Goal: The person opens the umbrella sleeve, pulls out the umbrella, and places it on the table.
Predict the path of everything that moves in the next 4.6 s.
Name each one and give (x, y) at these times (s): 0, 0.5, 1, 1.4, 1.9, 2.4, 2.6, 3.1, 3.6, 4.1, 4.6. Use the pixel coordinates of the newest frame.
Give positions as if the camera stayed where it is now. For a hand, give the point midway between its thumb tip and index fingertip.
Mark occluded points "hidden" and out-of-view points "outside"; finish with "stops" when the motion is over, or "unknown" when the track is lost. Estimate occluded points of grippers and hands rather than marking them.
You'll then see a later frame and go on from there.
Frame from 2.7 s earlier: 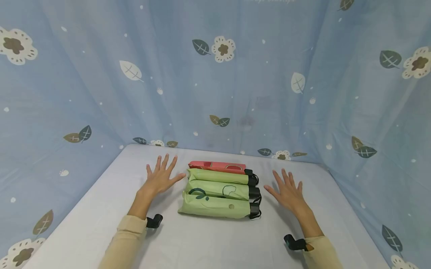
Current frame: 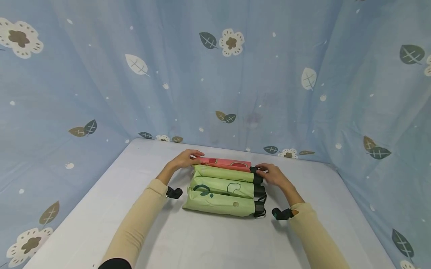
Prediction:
black and red folded umbrella: (254, 170) (254, 170) (254, 170) (257, 167) (259, 164) (262, 165) (262, 166) (261, 167) (262, 168) (263, 170) (267, 171)

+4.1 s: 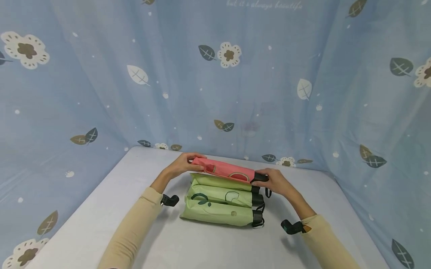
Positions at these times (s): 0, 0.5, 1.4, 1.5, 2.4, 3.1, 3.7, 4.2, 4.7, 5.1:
red watermelon-print umbrella sleeve: (224, 170) (228, 171) (233, 173) (233, 173) (232, 172) (231, 170) (230, 168) (227, 168) (225, 170) (224, 172)
black and red folded umbrella: (261, 177) (266, 179) (275, 182) (275, 182) (276, 181) (278, 179) (282, 179) (286, 180) (290, 183) (294, 186)
left hand: (202, 164) (205, 166) (210, 169) (211, 168) (208, 167) (206, 166) (204, 163) (201, 166) stops
right hand: (253, 179) (259, 180) (266, 181) (267, 180) (274, 180) (282, 179) (288, 179) (299, 184) (308, 188) (315, 190)

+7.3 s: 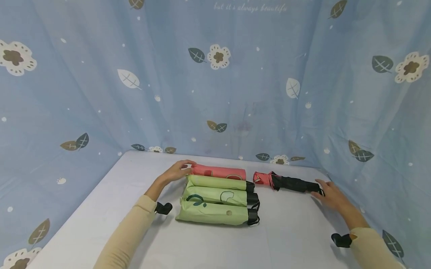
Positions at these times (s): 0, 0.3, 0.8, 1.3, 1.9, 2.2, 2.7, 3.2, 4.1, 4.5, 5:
left hand: (192, 168) (192, 168) (194, 173) (197, 176) (199, 179) (199, 181) (199, 181) (199, 182) (201, 179) stops
right hand: (314, 188) (310, 183) (295, 175) (279, 178) (261, 185) (254, 187) (249, 187) (248, 189) (248, 188) (247, 183) (244, 188)

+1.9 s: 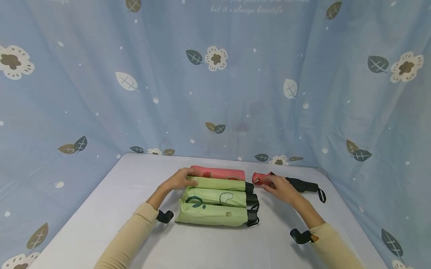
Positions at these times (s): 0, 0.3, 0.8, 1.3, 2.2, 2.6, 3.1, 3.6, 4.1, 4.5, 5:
right hand: (260, 186) (253, 187) (248, 188) (247, 190) (247, 189) (246, 184) (243, 189) (247, 183) stops

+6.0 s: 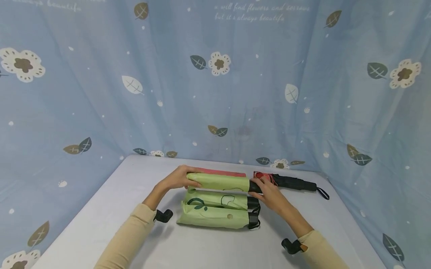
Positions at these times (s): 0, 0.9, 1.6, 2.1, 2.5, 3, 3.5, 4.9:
black folded umbrella with yellow tip: (255, 186) (258, 188) (263, 186) (265, 186) (268, 188) (272, 189) (275, 191) (296, 194)
left hand: (201, 182) (197, 183) (193, 179) (193, 179) (193, 179) (191, 179) (193, 179) (195, 176)
right hand: (249, 189) (255, 188) (267, 188) (273, 189) (277, 191) (284, 193) (293, 195) (315, 199)

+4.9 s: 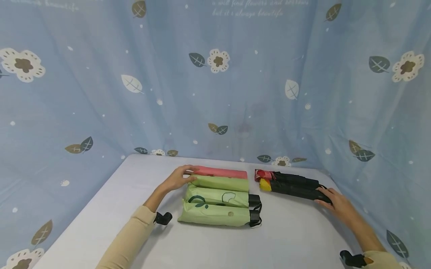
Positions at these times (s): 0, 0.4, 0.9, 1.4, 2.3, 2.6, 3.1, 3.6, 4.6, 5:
left hand: (195, 174) (195, 175) (192, 175) (189, 177) (189, 186) (192, 190) (194, 192) (195, 196) (199, 197) (198, 198)
right hand: (317, 197) (316, 198) (317, 197) (317, 193) (291, 189) (283, 190) (271, 192) (264, 196) (257, 199) (254, 200)

